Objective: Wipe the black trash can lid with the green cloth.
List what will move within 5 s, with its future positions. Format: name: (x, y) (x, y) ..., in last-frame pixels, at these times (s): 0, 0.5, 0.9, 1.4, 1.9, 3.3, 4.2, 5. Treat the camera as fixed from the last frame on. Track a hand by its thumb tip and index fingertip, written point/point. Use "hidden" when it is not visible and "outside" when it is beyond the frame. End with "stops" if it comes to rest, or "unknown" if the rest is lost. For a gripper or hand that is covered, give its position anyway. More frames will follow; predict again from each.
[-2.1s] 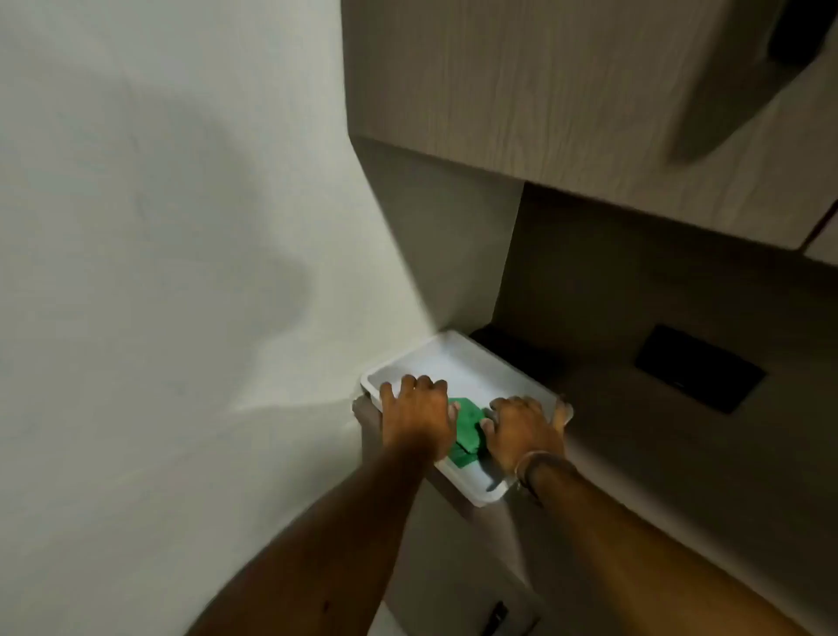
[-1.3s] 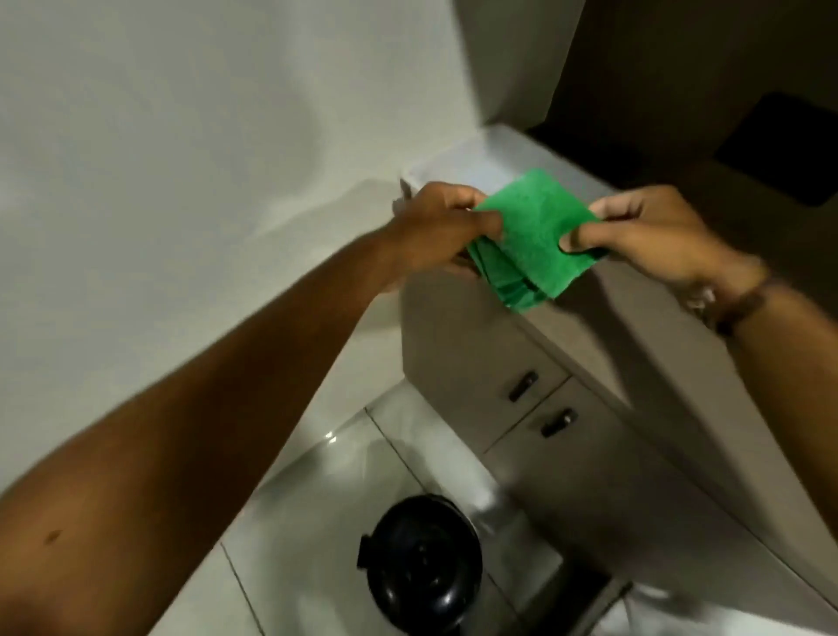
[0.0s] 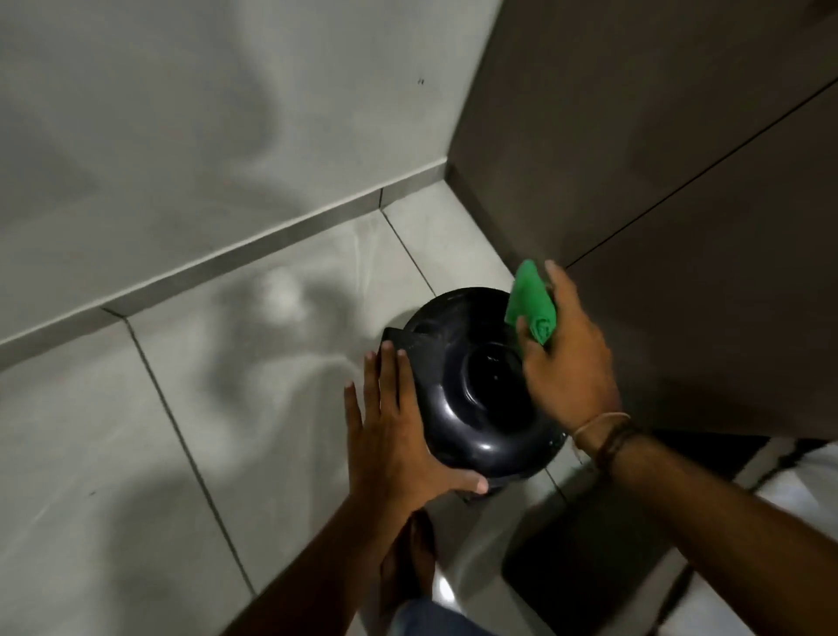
green cloth: (530, 303) (413, 354) (431, 320) (513, 302) (572, 363) (502, 347) (530, 423) (493, 425)
left hand: (498, 485)/(395, 348) (457, 430)/(399, 373) (500, 467)/(418, 364) (505, 484)/(403, 358) (503, 487)/(404, 358) (473, 471)/(412, 324) (476, 479)/(416, 331) (473, 469)/(421, 329)
right hand: (523, 331)/(547, 261) (394, 384)/(391, 332) (422, 339)/(419, 306) (499, 306)/(508, 299) (559, 364)/(579, 378) (465, 354)/(487, 313) (509, 434)/(528, 393) (472, 447)/(485, 399)

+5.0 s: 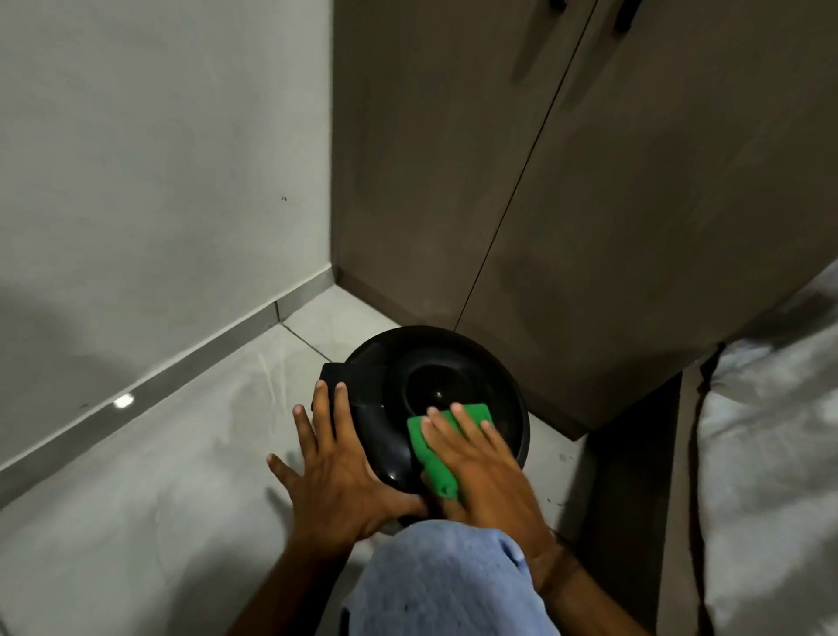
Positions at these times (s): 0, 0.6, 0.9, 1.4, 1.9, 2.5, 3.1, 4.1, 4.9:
green cloth: (443, 446) (367, 362) (366, 345) (369, 347) (358, 360) (405, 396) (515, 377) (529, 415) (475, 370)
trash can with black lid: (433, 410) (433, 410) (433, 410) (433, 410) (433, 410) (433, 410) (433, 410) (433, 410) (393, 403)
left hand: (442, 505)/(338, 382) (446, 506)/(329, 382) (442, 500)/(330, 383) (448, 494)/(329, 380) (456, 501)/(339, 383) (462, 494)/(337, 377) (468, 498)/(351, 378) (465, 506)/(358, 380) (375, 482)/(315, 348)
right hand: (431, 482)/(425, 421) (366, 381)/(347, 354) (368, 352)/(360, 353) (362, 361)/(346, 350) (348, 378)/(327, 354) (385, 433)/(363, 385) (493, 372)/(509, 353) (518, 416)/(527, 386) (469, 373)/(470, 341)

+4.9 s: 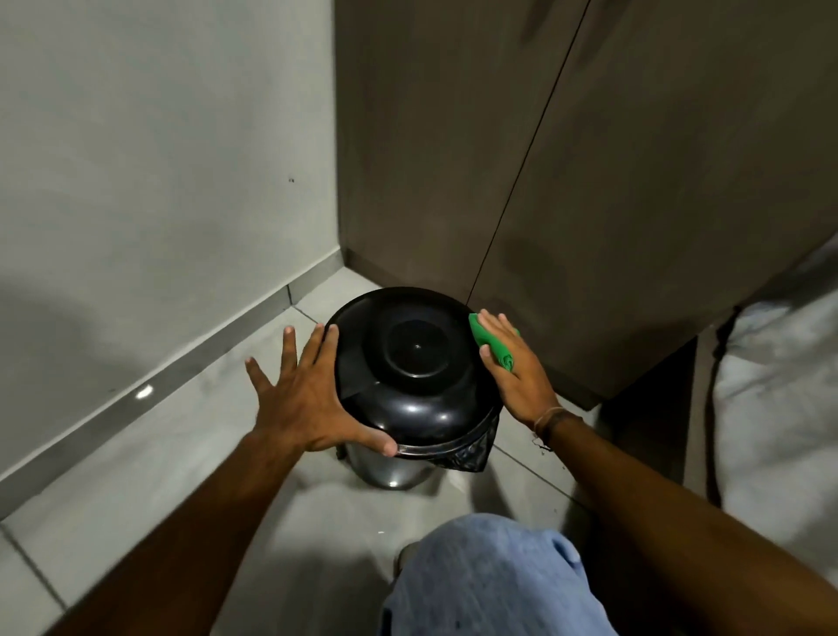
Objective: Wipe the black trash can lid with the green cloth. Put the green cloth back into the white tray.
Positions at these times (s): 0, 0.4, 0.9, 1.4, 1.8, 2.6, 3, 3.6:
green cloth: (491, 341) (435, 422) (486, 349) (379, 361) (470, 319) (402, 397) (543, 378) hidden
trash can with black lid: (412, 374) (416, 371) (413, 372) (419, 370) (418, 371) (426, 366) (423, 349) hidden
left hand: (399, 448)/(332, 324) (399, 442)/(330, 326) (396, 448)/(336, 322) (395, 432)/(330, 321) (400, 446)/(336, 321) (390, 435)/(333, 323) (407, 419)/(330, 310) unknown
right hand: (484, 344)/(484, 313) (394, 453)/(401, 397) (468, 351)/(474, 322) (346, 398)/(339, 354) (444, 315)/(449, 289) (370, 441)/(358, 390) (549, 362)/(530, 353) outside

